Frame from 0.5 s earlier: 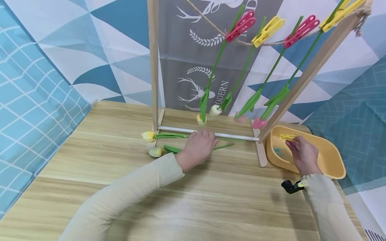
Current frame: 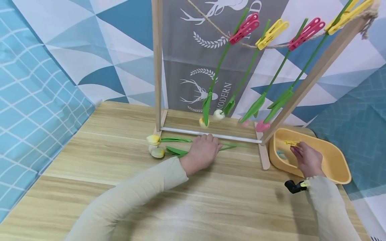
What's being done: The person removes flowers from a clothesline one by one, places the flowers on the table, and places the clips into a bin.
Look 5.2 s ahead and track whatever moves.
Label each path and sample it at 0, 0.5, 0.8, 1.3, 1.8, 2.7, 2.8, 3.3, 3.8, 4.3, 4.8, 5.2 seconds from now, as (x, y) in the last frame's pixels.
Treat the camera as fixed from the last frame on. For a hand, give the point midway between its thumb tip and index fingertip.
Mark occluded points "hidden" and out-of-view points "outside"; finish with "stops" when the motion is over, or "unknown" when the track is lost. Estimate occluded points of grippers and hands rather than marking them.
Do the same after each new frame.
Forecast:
yellow tulip: (190, 141) (189, 142) (190, 141) (188, 144) (186, 150) (189, 151) (189, 152) (187, 154) (185, 155) (195, 166) stops
yellow clothespin: (292, 143) (284, 144) (280, 145) (279, 146) (278, 146) (279, 146) (279, 146) (278, 147) (278, 147) (281, 150) stops
left hand: (214, 146) (214, 149) (214, 148) (213, 151) (211, 156) (207, 158) (207, 158) (207, 158) (203, 161) (202, 161) (198, 160) (194, 152)
right hand: (297, 141) (288, 143) (283, 144) (280, 145) (279, 145) (279, 146) (279, 146) (279, 146) (281, 145) (282, 139) (277, 136) (266, 134)

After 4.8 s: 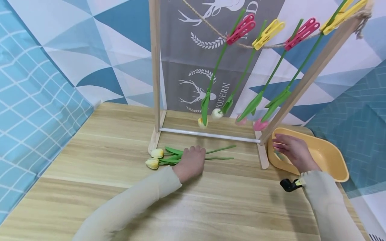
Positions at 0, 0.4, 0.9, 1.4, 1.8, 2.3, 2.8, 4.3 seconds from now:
left hand: (197, 160) (193, 152) (192, 132) (189, 112) (188, 101) (195, 88) (199, 78) (217, 63)
right hand: (275, 135) (264, 133) (251, 128) (239, 117) (238, 100) (242, 77) (244, 47) (244, 16)

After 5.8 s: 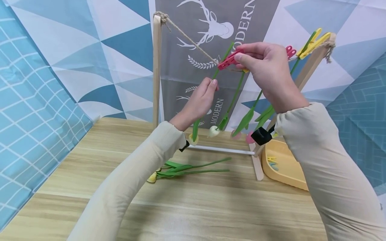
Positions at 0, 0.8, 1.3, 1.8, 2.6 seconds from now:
yellow tulip: (210, 89) (201, 94) (194, 98) (194, 111) (192, 132)
red clothespin: (230, 60) (245, 55) (255, 74) (267, 95) (277, 117)
left hand: (214, 84) (206, 89) (203, 97) (204, 112) (206, 131)
right hand: (234, 50) (255, 45) (264, 67) (274, 89) (282, 112)

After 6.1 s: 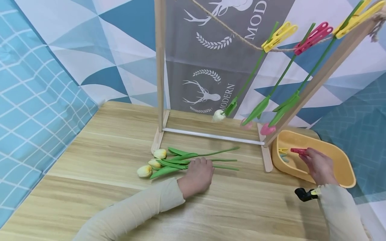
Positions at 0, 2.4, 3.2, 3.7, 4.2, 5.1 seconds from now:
yellow tulip: (187, 167) (186, 169) (186, 171) (186, 177) stops
red clothespin: (299, 151) hidden hidden (293, 160) stops
left hand: (207, 171) (203, 170) (202, 170) (201, 172) (200, 169) (195, 152)

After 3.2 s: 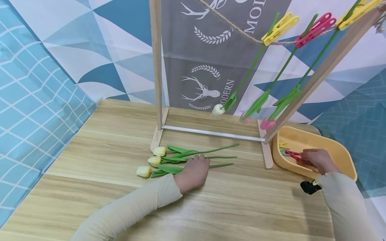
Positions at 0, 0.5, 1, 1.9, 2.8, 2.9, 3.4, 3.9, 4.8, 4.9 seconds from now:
left hand: (202, 168) (201, 170) (200, 167) (194, 150) (193, 136) (194, 134) (197, 119) (203, 108) (208, 100) (208, 100)

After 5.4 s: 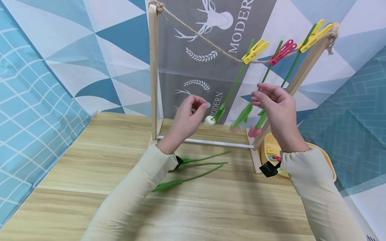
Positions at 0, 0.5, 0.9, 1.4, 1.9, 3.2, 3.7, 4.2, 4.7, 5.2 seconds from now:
left hand: (203, 104) (210, 99) (215, 96) (221, 93) (223, 90) (233, 87) (236, 91) (235, 89) (236, 89) (233, 89)
right hand: (254, 87) (259, 75) (261, 64) (265, 50) (263, 44) (260, 39) (264, 35) (260, 37) (259, 40) (261, 43)

